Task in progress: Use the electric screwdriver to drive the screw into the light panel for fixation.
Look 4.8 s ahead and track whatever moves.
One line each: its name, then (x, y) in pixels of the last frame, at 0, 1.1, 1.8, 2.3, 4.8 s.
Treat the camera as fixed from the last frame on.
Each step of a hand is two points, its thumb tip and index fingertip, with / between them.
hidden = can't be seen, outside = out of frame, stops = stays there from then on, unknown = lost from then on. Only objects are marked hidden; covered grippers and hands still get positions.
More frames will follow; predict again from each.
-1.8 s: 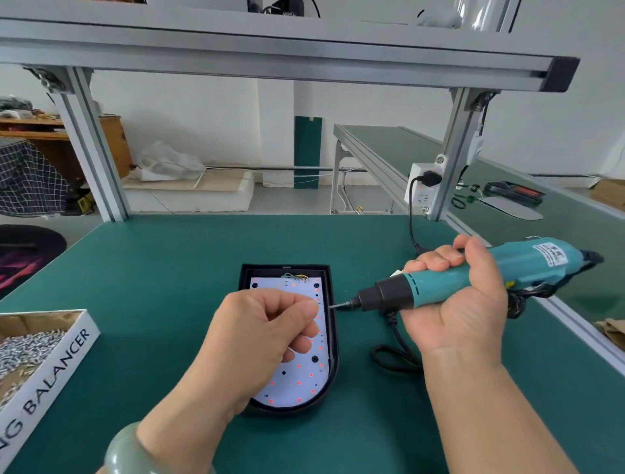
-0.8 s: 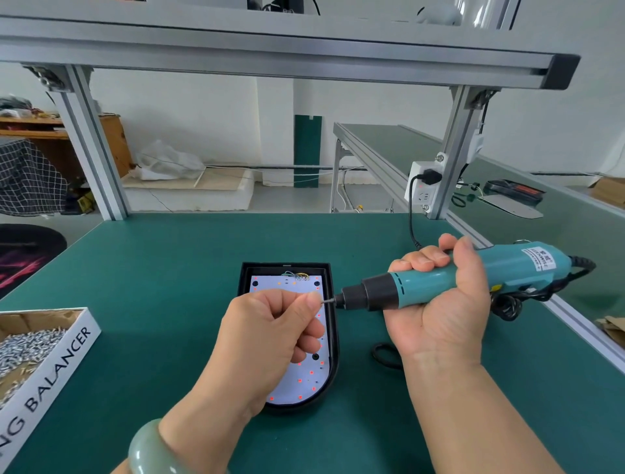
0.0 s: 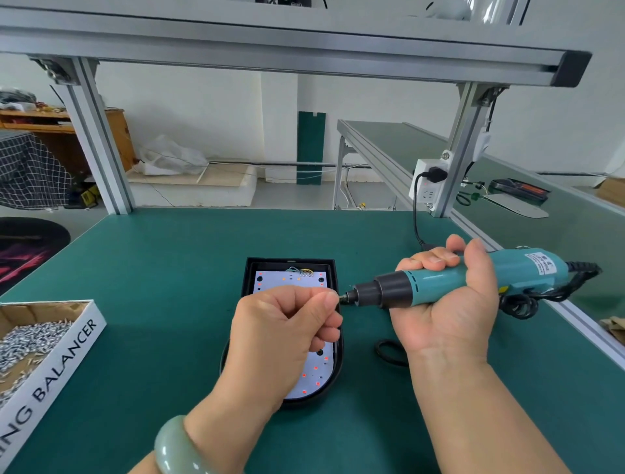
teal electric screwdriver: (469, 278) (473, 278) (467, 237) (444, 226) hidden
LED light panel in black housing: (295, 334) (295, 334) (310, 336) (310, 337) (302, 338)
small silver screw: (339, 299) (331, 287) (340, 295) (340, 301) hidden
left hand: (330, 294)/(337, 313) (319, 272)/(311, 265) (312, 313)/(280, 308) (311, 311)/(277, 303) unknown
right hand: (465, 234)/(453, 242) (470, 236)/(461, 243) (422, 213)/(434, 220) (401, 211)/(414, 213) unknown

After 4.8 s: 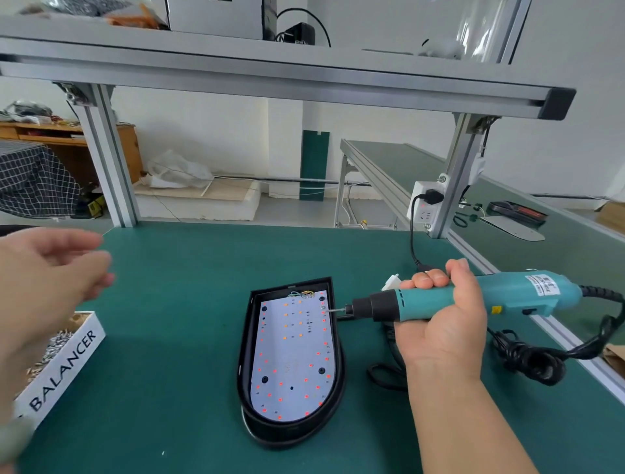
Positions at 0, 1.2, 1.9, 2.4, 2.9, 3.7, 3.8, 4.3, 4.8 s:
teal electric screwdriver: hidden (447, 298) (446, 300) (461, 299) (405, 252) (344, 208) (342, 205) (333, 205) (320, 204)
LED light panel in black housing: (293, 355) (293, 355) (293, 355) (294, 355) (313, 352) stops
small silver screw: hidden (307, 308) (316, 313) (323, 301) (287, 307) (282, 305) stops

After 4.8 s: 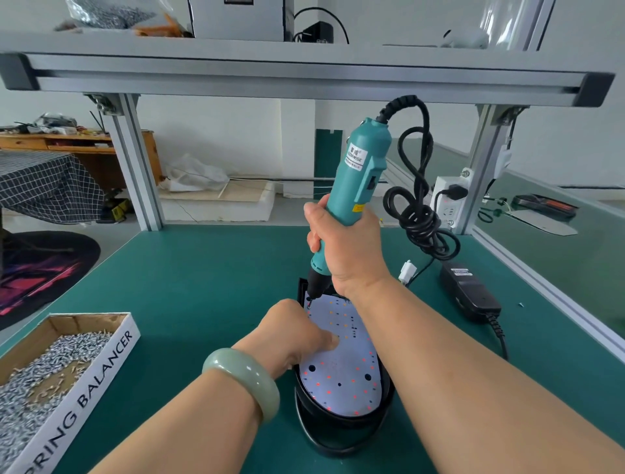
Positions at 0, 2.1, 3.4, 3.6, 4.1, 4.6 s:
teal electric screwdriver: (347, 203) (499, 309) (491, 312) (496, 313) (501, 309) (470, 304)
LED light panel in black housing: (342, 351) (333, 352) (333, 352) (333, 352) (331, 345) (339, 343)
small silver screw: hidden hidden (349, 329) (355, 331) (347, 337) (345, 382)
left hand: (333, 335)/(317, 328) (137, 263)/(160, 283) (346, 330)/(353, 332) (354, 335)/(356, 327) (329, 344)/(298, 322) (344, 349)/(307, 334)
right hand: (307, 207)/(320, 214) (465, 260)/(472, 278) (482, 261)/(479, 283) (485, 262)/(480, 279) (474, 261)/(478, 282) (418, 268)/(429, 280)

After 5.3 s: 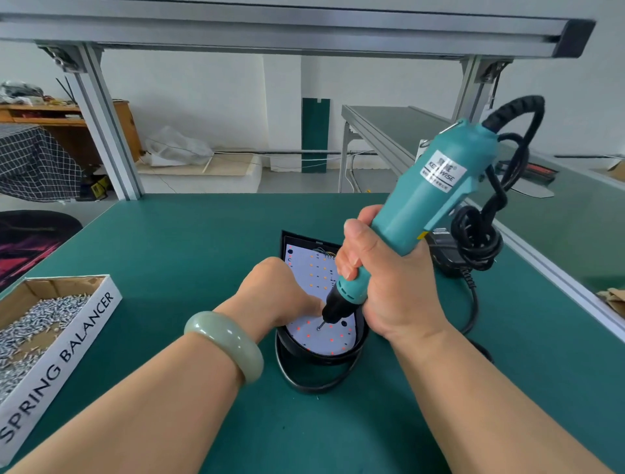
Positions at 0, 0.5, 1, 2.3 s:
teal electric screwdriver: (408, 217) (412, 219) (464, 253) (468, 297)
LED light panel in black housing: (318, 296) (318, 295) (319, 299) (306, 267)
small silver screw: (318, 328) (317, 327) (316, 328) (322, 312)
left hand: (321, 301)/(289, 289) (322, 303)/(286, 287) (320, 305)/(289, 296) (282, 252)/(307, 247)
right hand: (341, 225)/(360, 229) (352, 219)/(362, 224) (438, 248)/(437, 248) (335, 255)/(312, 232)

